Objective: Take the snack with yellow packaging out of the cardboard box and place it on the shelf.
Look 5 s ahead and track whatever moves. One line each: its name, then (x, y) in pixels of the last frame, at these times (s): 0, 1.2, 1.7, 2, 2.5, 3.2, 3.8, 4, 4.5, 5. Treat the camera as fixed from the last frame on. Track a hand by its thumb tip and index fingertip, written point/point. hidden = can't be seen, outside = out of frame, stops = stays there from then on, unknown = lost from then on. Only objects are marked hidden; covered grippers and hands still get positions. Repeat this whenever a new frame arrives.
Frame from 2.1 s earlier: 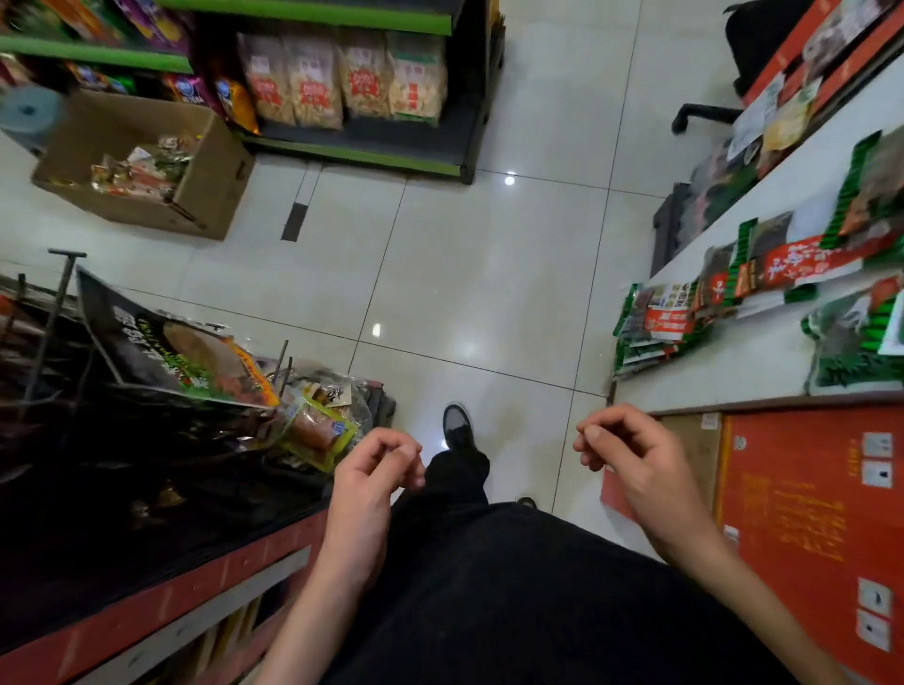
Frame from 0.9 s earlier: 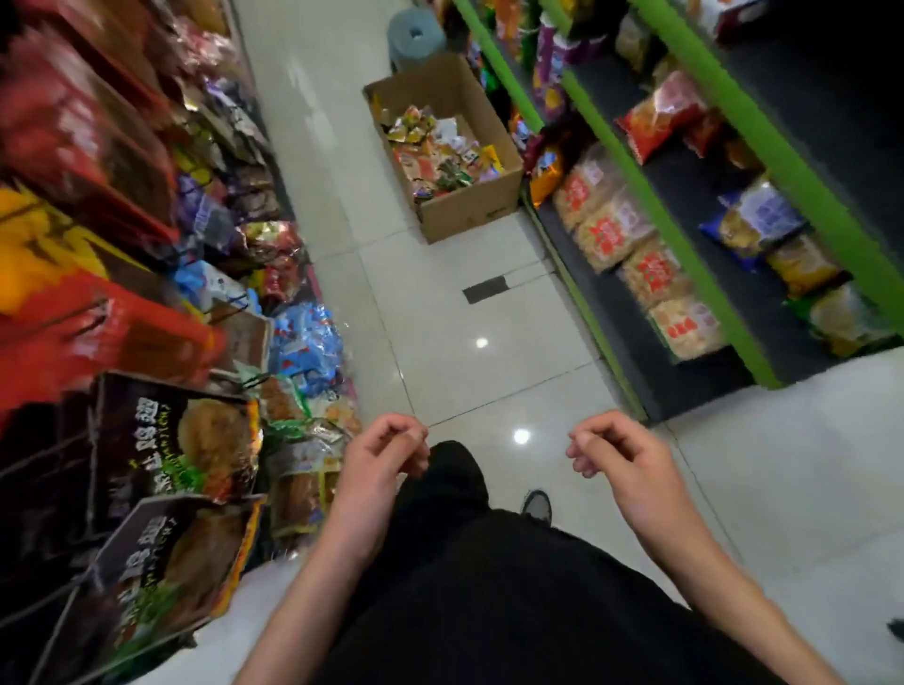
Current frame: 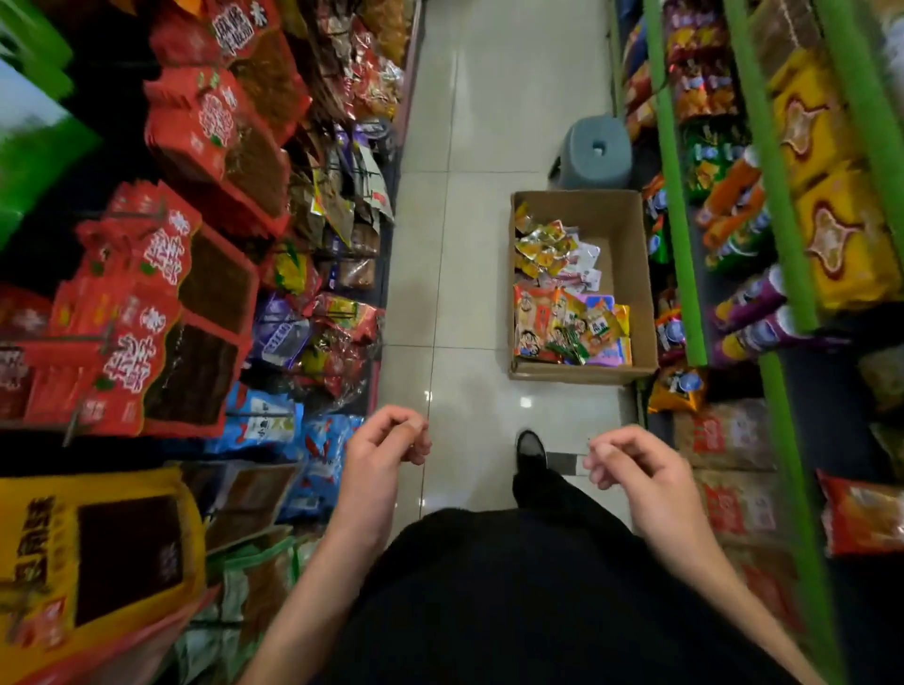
yellow snack packet: hidden hidden hidden hidden hidden hidden hidden hidden (553, 261) (576, 255)
left hand: (420, 423)/(428, 436) outside outside outside outside (614, 36)/(614, 24) (553, 213)/(553, 209) (544, 233)/(534, 234) (545, 244)/(535, 243) (556, 243)/(550, 251)
right hand: (597, 450)/(587, 456) outside outside outside outside (570, 73)/(574, 58) (540, 220)/(538, 218) (545, 233)/(551, 250) (534, 245)/(526, 261) (548, 234)/(554, 250)

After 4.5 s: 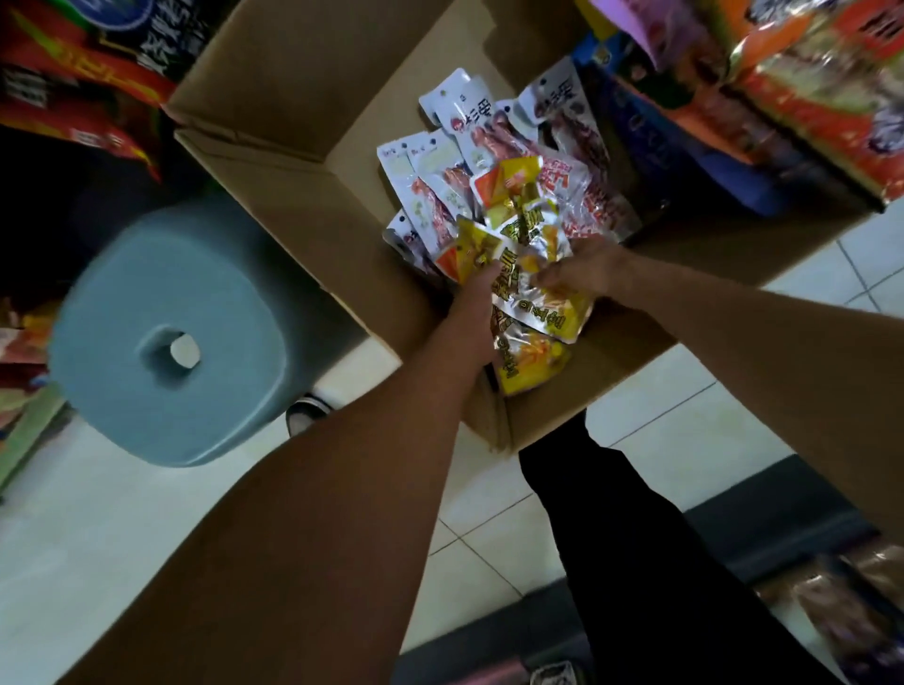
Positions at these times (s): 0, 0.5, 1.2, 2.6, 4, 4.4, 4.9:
yellow snack packet: (520, 205) (487, 145) hidden hidden hidden hidden hidden
yellow snack packet: (534, 290) (517, 276) (560, 267) hidden hidden hidden hidden
bunch of yellow snack packets: (520, 282) (491, 243) (510, 91) hidden hidden hidden hidden
left hand: (506, 260)/(512, 285) (501, 230)/(507, 234) (597, 7)/outside unknown
right hand: (527, 283)/(553, 268) (505, 266)/(507, 223) (528, 210)/outside unknown

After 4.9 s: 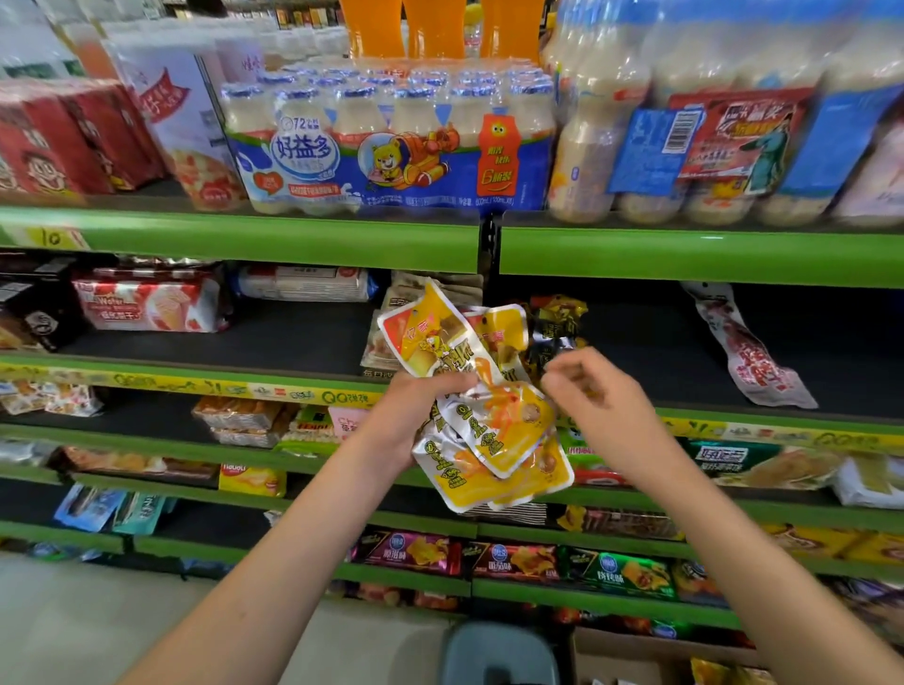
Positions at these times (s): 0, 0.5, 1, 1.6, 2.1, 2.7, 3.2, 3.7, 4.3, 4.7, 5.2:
yellow snack packet: (494, 407) (540, 381) (557, 388) (604, 379) (596, 384) (589, 388) (601, 394) (639, 374) (599, 347) (613, 354) (613, 354)
yellow snack packet: hidden (494, 443) (492, 437) (518, 384) (505, 378) (510, 382) (517, 385) (510, 381) (517, 376) (534, 378) (610, 368)
yellow snack packet: hidden hidden hidden (467, 344) (452, 337) (462, 332) (467, 335) (457, 335) (457, 330) (474, 330) (530, 373)
bunch of yellow snack packets: (473, 403) (494, 443) (492, 440) (490, 389) (478, 382) (482, 383) (487, 386) (485, 383) (491, 378) (507, 381) (520, 376)
left hand: (481, 380)/(476, 371) (509, 420)/(501, 386) (503, 429)/(500, 391) (490, 382)/(484, 352) (476, 370)/(467, 342) (485, 368)/(476, 339) (490, 372)/(479, 341) (480, 373)/(475, 348) (485, 371)/(481, 349) (507, 373)/(491, 349) (532, 369)/(520, 350)
right hand: (541, 378)/(540, 375) (541, 418)/(548, 422) (559, 437)/(561, 417) (607, 427)/(610, 413) (602, 437)/(602, 434) (596, 439)/(618, 459) (605, 444)/(629, 466) (640, 402)/(655, 409) (603, 361)/(625, 328) (615, 344)/(613, 330) (624, 362)/(627, 389)

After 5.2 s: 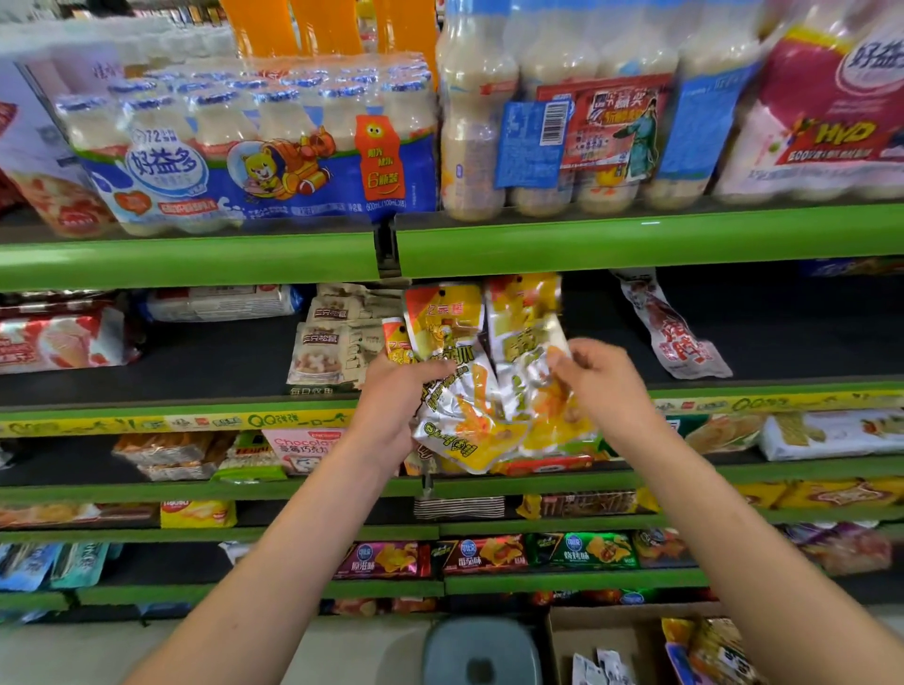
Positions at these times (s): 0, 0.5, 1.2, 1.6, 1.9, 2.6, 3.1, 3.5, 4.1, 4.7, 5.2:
yellow snack packet: (534, 360) (583, 336) stops
yellow snack packet: (455, 374) (442, 385) (483, 397) (520, 368) (516, 377) (502, 373) (504, 392) (502, 397) (510, 392) (518, 400) (548, 328)
bunch of yellow snack packets: (445, 379) (434, 390) (446, 398) (461, 424) (448, 422) (431, 388) (427, 404) (427, 404) (431, 404) (441, 406) (467, 332)
left hand: (457, 369)/(442, 352) (444, 379)/(438, 357) (465, 357)/(461, 347) (439, 352)/(445, 346) (417, 353)/(414, 347) (441, 428)/(432, 389) (433, 444)/(425, 399) (431, 444)/(419, 409) (410, 462)/(430, 395) (421, 460)/(442, 399) (441, 355)/(454, 328)
right hand: (548, 353)/(551, 380) (598, 329)/(602, 314) (467, 445)/(458, 415) (487, 452)/(486, 421) (483, 454)/(477, 421) (493, 393)/(482, 410) (508, 412)/(500, 440) (505, 417)/(498, 443) (520, 435)/(506, 445) (529, 446)/(521, 458) (547, 328)/(573, 308)

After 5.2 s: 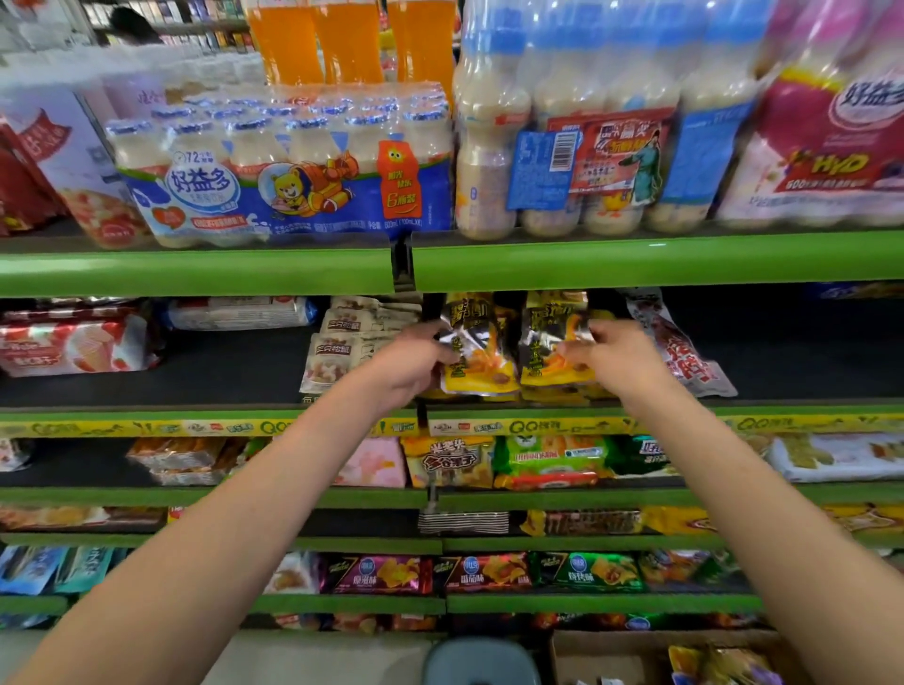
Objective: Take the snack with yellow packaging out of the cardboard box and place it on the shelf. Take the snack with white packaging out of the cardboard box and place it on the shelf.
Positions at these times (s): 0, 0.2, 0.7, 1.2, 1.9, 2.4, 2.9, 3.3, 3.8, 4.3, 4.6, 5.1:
left hand: (450, 367)/(463, 341) (468, 369)/(463, 342) (477, 359)/(461, 335) (545, 448)/(552, 444) outside outside outside outside outside outside outside outside
right hand: (554, 344)/(580, 325) (547, 345)/(571, 322) (560, 355)/(571, 344) (638, 450)/(630, 444) outside outside outside outside outside outside outside outside

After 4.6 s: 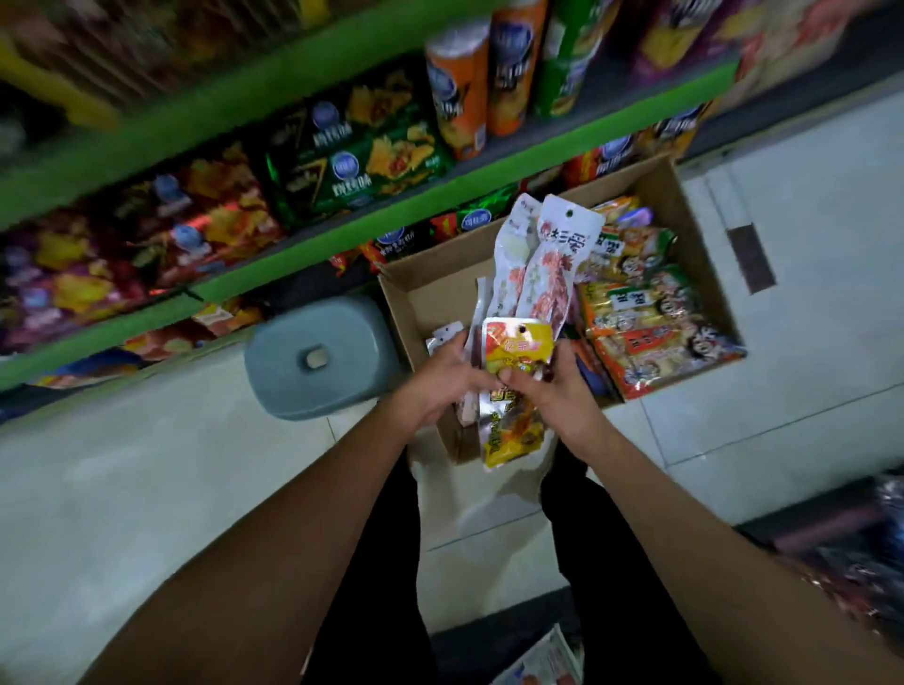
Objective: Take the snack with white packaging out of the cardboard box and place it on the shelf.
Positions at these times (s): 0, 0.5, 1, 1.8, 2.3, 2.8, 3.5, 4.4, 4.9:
bunch of white snack packets: (530, 297) (665, 85) hidden hidden hidden hidden hidden hidden hidden
left hand: (501, 391)/(505, 349) (673, 87)/(690, 231) unknown
right hand: (500, 370)/(529, 340) (640, 416)/(696, 271) unknown

